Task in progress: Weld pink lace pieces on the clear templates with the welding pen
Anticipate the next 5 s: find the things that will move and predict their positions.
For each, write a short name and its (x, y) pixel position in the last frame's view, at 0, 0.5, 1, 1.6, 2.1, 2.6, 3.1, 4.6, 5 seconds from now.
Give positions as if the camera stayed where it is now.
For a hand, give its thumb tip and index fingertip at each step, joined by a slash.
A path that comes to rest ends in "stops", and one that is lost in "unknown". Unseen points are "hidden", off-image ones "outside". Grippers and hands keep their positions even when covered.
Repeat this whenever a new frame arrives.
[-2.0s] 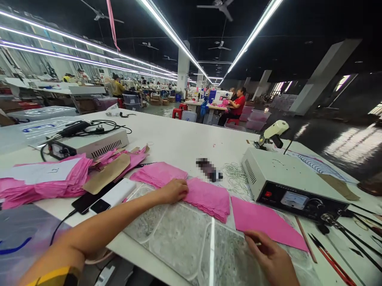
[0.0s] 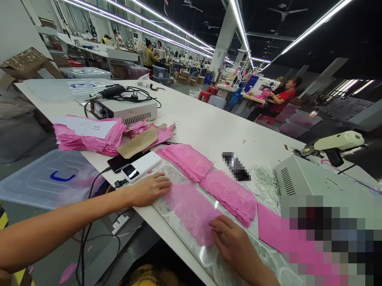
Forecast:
pink lace piece: (191, 210) (199, 215) stops
pink lace piece: hidden (235, 189) (235, 189) (233, 192) (245, 193) (256, 202) (289, 269) outside outside
sheer pink mesh piece: (289, 242) (289, 242) (289, 242) (289, 242) (289, 242) (289, 242) (289, 242) (289, 242) (288, 232)
left hand: (166, 191)/(172, 193) (208, 186)/(205, 189) (207, 188)/(205, 188) (216, 181)/(215, 182) (249, 194)/(235, 187) (257, 213)/(246, 195) (240, 239)/(241, 242) (272, 229)/(266, 228) (278, 233)/(274, 226)
right hand: (217, 225)/(208, 224) (216, 192)/(213, 195) (217, 191)/(214, 194) (220, 181)/(218, 181) (264, 184)/(261, 188) (283, 197)/(277, 201) outside (313, 256)/(306, 255) (295, 247)/(292, 241)

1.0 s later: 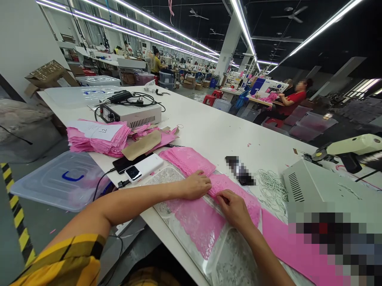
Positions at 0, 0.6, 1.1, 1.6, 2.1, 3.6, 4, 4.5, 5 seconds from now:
pink lace piece: (236, 193) (234, 196) (247, 198) (259, 208) (295, 284) outside stops
left hand: (208, 192)/(206, 192) (217, 185)/(217, 186) (252, 199)/(237, 192) (261, 220)/(248, 201) (242, 247)/(242, 249) (277, 238)/(271, 237) (284, 243)/(280, 235) (283, 244)/(279, 236) (281, 235)/(274, 234)
right hand: (219, 195)/(215, 198) (221, 184)/(219, 185) (266, 188)/(264, 193) (287, 203)/(281, 208) outside (324, 271)/(316, 269) (302, 259)/(300, 253) (298, 254)/(292, 252) (305, 256)/(299, 252)

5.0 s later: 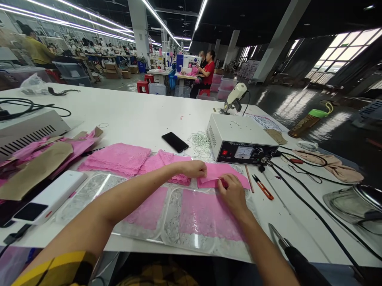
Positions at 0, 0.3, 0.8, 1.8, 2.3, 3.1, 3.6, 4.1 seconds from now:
sheer pink mesh piece: (223, 176) (220, 184) (213, 216) stops
sheer pink mesh piece: hidden (220, 183) (214, 215) stops
left hand: (205, 177)/(201, 179) (198, 190)/(194, 194) (189, 221)/(185, 225) (184, 230)/(180, 234) (185, 225)/(179, 232) (183, 234)/(182, 234) (183, 229)/(179, 236) (185, 227)/(181, 234)
right hand: (220, 180)/(218, 180) (232, 197)/(227, 195) (236, 235)/(228, 230) (241, 238)/(235, 233) (242, 239)/(237, 234) (242, 240)/(236, 234) (242, 239)/(236, 233) (244, 236)/(238, 230)

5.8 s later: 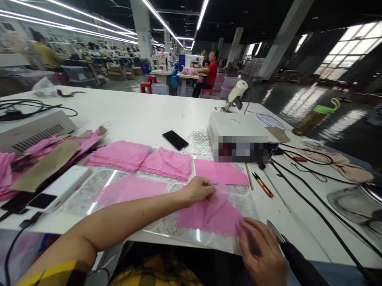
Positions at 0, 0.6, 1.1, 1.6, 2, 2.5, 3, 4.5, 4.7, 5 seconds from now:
sheer pink mesh piece: (218, 203) (166, 194) (139, 196) (128, 199) (126, 203) (137, 200) (134, 187) stops
black welding pen: (300, 264) hidden hidden hidden hidden hidden hidden (322, 283) (334, 283) (375, 282)
left hand: (216, 189)/(214, 193) (157, 175)/(150, 181) (128, 183)/(124, 191) (110, 187)/(106, 193) (105, 199)/(113, 196) (129, 209)/(136, 191) (146, 218)/(158, 199) (227, 229)/(243, 230) stops
right hand: (241, 231)/(238, 224) (183, 215)/(191, 205) (163, 215)/(166, 208) (148, 212)/(148, 215) (155, 201)/(156, 202) (166, 186)/(165, 190) (185, 188)/(186, 190) (289, 268)/(318, 266) unknown

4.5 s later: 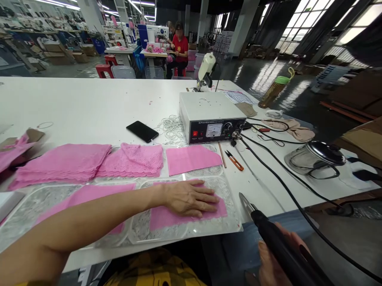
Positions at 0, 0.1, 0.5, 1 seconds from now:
black welding pen: (281, 248) (290, 247) (320, 242) (310, 244)

